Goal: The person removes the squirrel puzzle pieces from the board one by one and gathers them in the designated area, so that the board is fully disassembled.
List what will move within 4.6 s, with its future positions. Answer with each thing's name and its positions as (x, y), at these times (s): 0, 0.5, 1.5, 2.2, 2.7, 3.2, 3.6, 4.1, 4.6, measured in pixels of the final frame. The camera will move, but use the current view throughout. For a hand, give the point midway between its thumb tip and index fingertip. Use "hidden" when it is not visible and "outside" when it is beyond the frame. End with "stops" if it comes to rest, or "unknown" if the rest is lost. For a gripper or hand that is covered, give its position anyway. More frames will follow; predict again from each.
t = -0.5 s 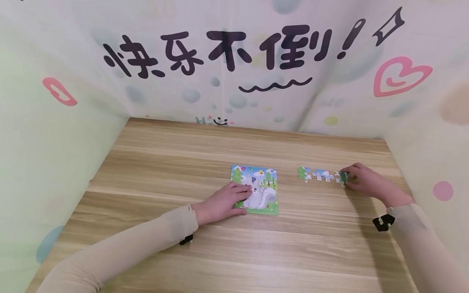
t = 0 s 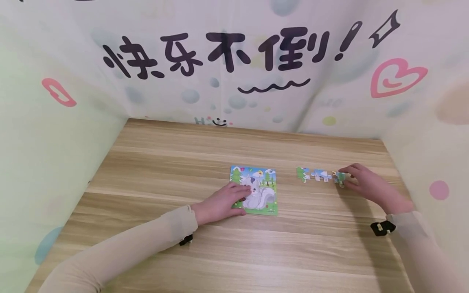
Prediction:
left hand: (248, 203) (247, 205) (246, 205) (236, 187) stops
right hand: (339, 178) (313, 179) (255, 187) (250, 187) (245, 192) stops

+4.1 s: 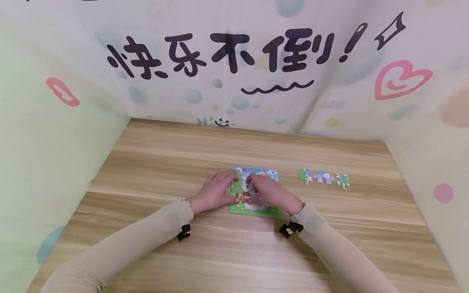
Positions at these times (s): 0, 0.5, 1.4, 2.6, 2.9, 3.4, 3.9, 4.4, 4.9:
puzzle piece with tree and squirrel cheek: (241, 186) (242, 186) (241, 187) (242, 187) (242, 186) (241, 186) (243, 185) (245, 186) (267, 191)
right hand: (245, 191) (245, 191) (245, 192) (244, 191) (245, 190) (244, 188) (243, 189) (246, 186) (268, 192)

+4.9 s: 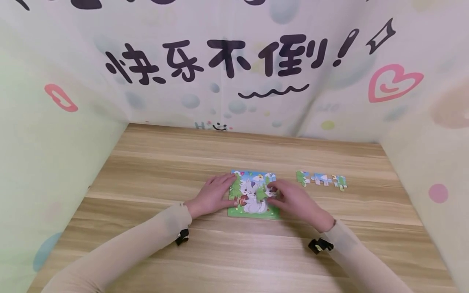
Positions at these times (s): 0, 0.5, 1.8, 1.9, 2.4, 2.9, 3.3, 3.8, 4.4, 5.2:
puzzle piece with tree and squirrel cheek: (265, 194) (295, 197) (307, 193) stops
right hand: (266, 194) (296, 199) (308, 196) (308, 196) (309, 193) (301, 191) (281, 190) (262, 192) (252, 194) (251, 195)

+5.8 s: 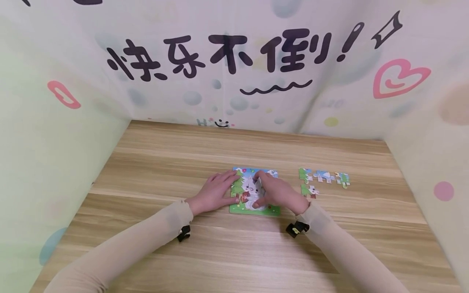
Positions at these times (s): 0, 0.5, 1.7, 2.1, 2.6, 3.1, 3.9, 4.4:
puzzle piece with squirrel face: (254, 190) (255, 189) (254, 189) (254, 189) (253, 190) (253, 191) (291, 196) (325, 196)
right hand: (252, 192) (253, 191) (253, 188) (252, 190) (251, 189) (252, 193) (290, 197) (323, 199)

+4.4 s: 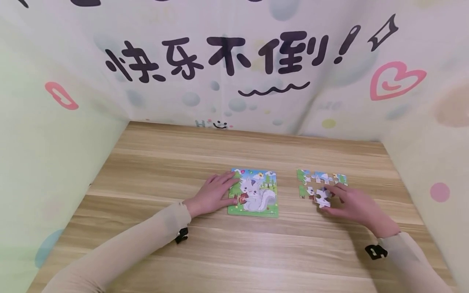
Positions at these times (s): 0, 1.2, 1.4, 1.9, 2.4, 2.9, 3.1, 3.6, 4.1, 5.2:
right hand: (321, 200) (325, 198) (325, 198) (325, 197) (319, 195) (295, 193) (284, 192) (269, 195) (264, 195) (265, 193)

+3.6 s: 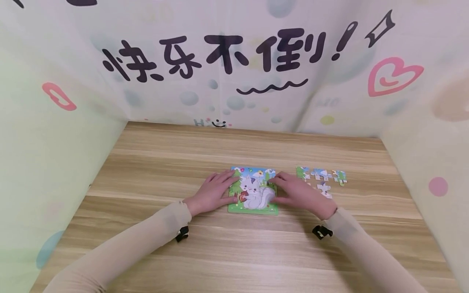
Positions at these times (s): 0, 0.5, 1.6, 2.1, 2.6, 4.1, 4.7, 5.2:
puzzle piece with squirrel tail: (268, 191) (267, 191) (267, 189) (268, 189) (268, 189) (268, 190) (268, 190) (279, 195)
right hand: (268, 192) (264, 193) (265, 191) (265, 190) (265, 189) (265, 191) (267, 192) (282, 196)

